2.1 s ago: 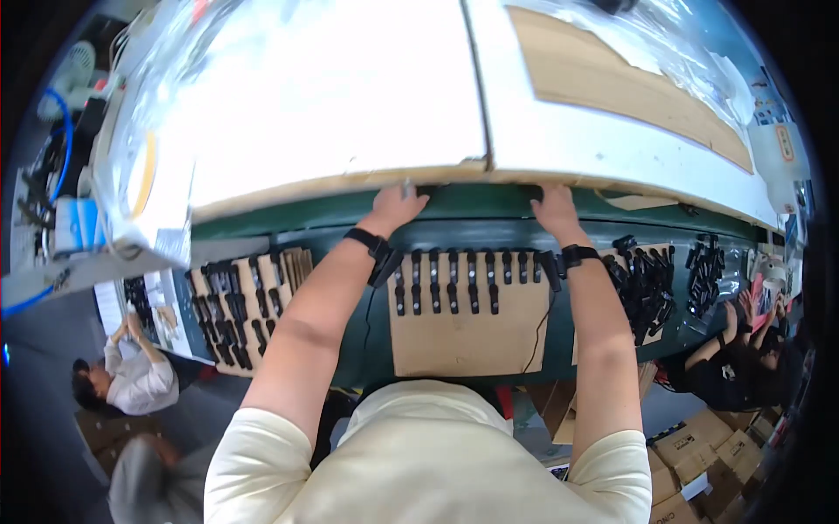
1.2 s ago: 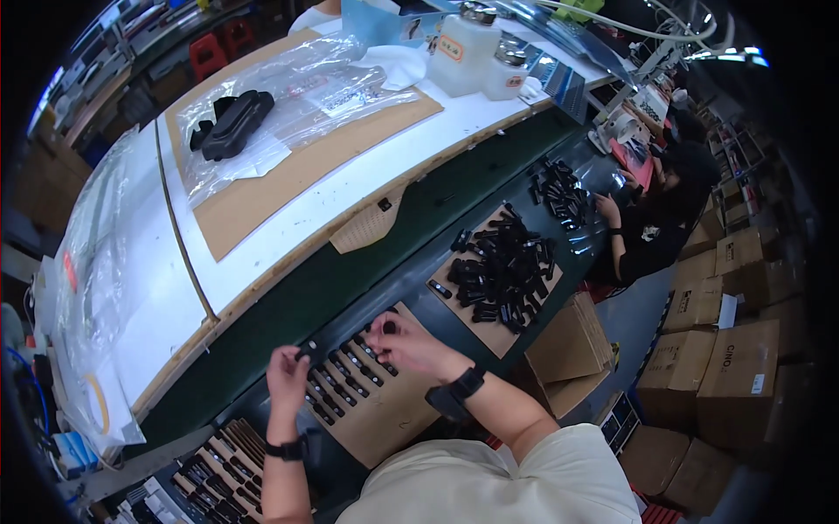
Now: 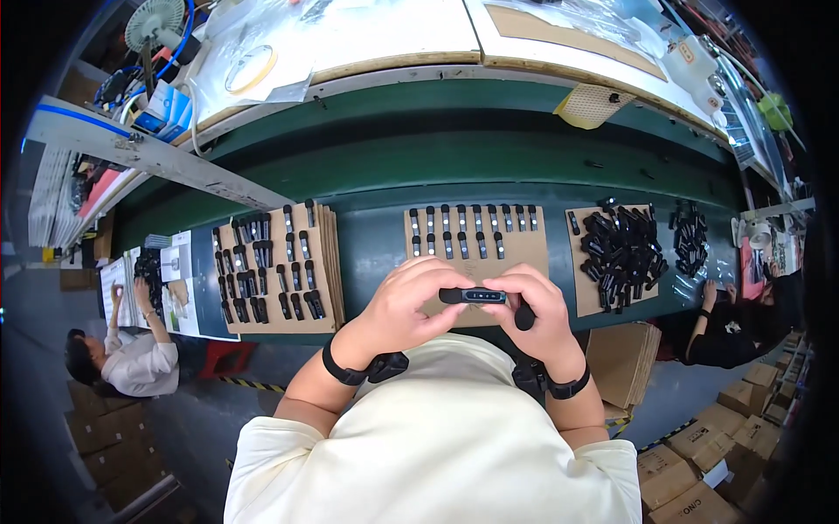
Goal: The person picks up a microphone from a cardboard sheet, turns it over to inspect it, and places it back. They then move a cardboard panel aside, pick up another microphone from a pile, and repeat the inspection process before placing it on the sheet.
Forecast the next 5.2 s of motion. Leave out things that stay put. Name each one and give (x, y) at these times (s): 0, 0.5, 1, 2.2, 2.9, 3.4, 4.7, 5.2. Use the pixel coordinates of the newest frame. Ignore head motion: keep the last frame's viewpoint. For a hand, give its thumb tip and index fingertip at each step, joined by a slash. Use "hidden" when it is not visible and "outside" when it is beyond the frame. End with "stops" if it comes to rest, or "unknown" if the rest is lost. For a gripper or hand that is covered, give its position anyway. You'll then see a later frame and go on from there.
small black microphone: (472, 296) (479, 291) (501, 264) (514, 243) stops
small black microphone: (524, 314) (524, 307) (517, 273) (493, 268) (490, 285) (488, 285) hidden hidden
small black microphone: (594, 164) (594, 164) (594, 164) (594, 164) (594, 164) (594, 164) (594, 164) (561, 167)
left hand: (461, 307)/(469, 282) (474, 305)/(479, 284) (456, 280)/(456, 257) (480, 278)/(482, 259) (478, 300)/(483, 271) (471, 288)/(475, 265) (445, 258)/(444, 247) (430, 254)/(428, 244)
right hand: (485, 304)/(488, 284) (491, 306)/(493, 284) (501, 276)/(506, 271) (497, 272)/(500, 246) (496, 294)/(502, 276) (496, 293)/(495, 281) (506, 177)/(513, 165) (489, 178)/(492, 169)

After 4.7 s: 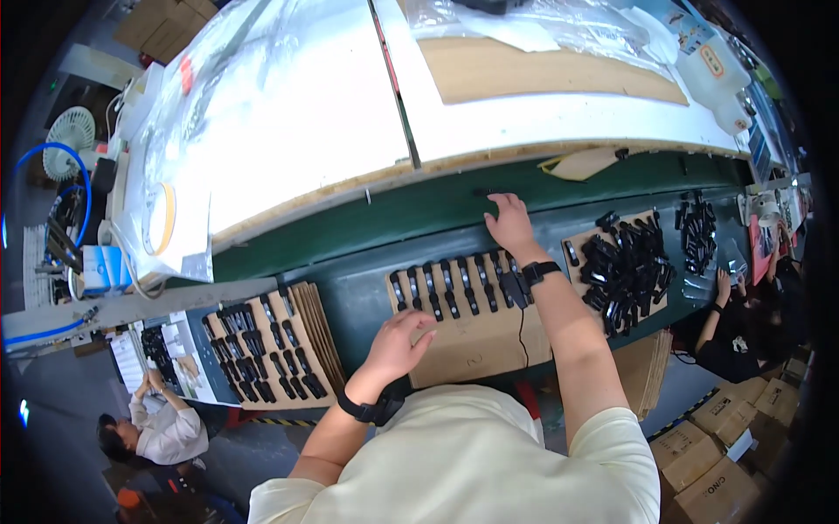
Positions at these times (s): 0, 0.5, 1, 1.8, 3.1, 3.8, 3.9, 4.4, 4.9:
small black microphone: (482, 193) (484, 244) (483, 335) (470, 402) (525, 288) (523, 285) (524, 280) hidden hidden
small black microphone: (611, 359) (611, 359) (611, 359) (611, 359) (611, 359) (611, 359) (611, 359) (417, 218) (263, 382)
left hand: (431, 335)/(428, 322) (415, 328)/(412, 317) (420, 338)/(422, 325) (452, 407)/(454, 391) (430, 353)/(428, 341) (434, 351)/(431, 339) (435, 349)/(433, 337) (409, 347)/(405, 338) (425, 329)/(423, 322)
right hand: (489, 213)/(495, 197) (471, 213)/(473, 202) (477, 343)/(481, 323) (480, 405)/(477, 396) (524, 297)/(531, 292) (521, 291)/(529, 279) (520, 281)/(527, 267) (478, 209)/(482, 187) (447, 240)/(447, 233)

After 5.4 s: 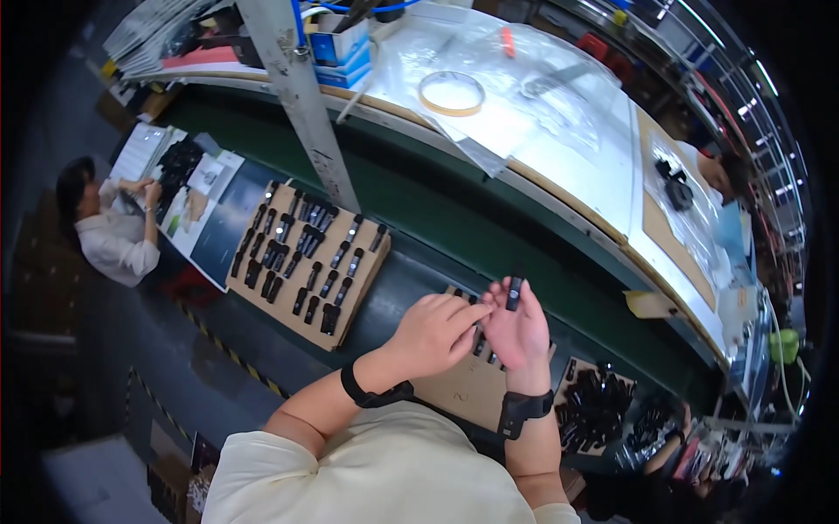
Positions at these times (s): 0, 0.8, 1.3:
small black microphone: (514, 293) (353, 400) (316, 433)
left hand: (472, 331)/(486, 312) (471, 334)/(471, 318) (459, 351)/(455, 345)
right hand: (526, 282)/(508, 283) (495, 326)/(492, 318) (470, 362)/(473, 349)

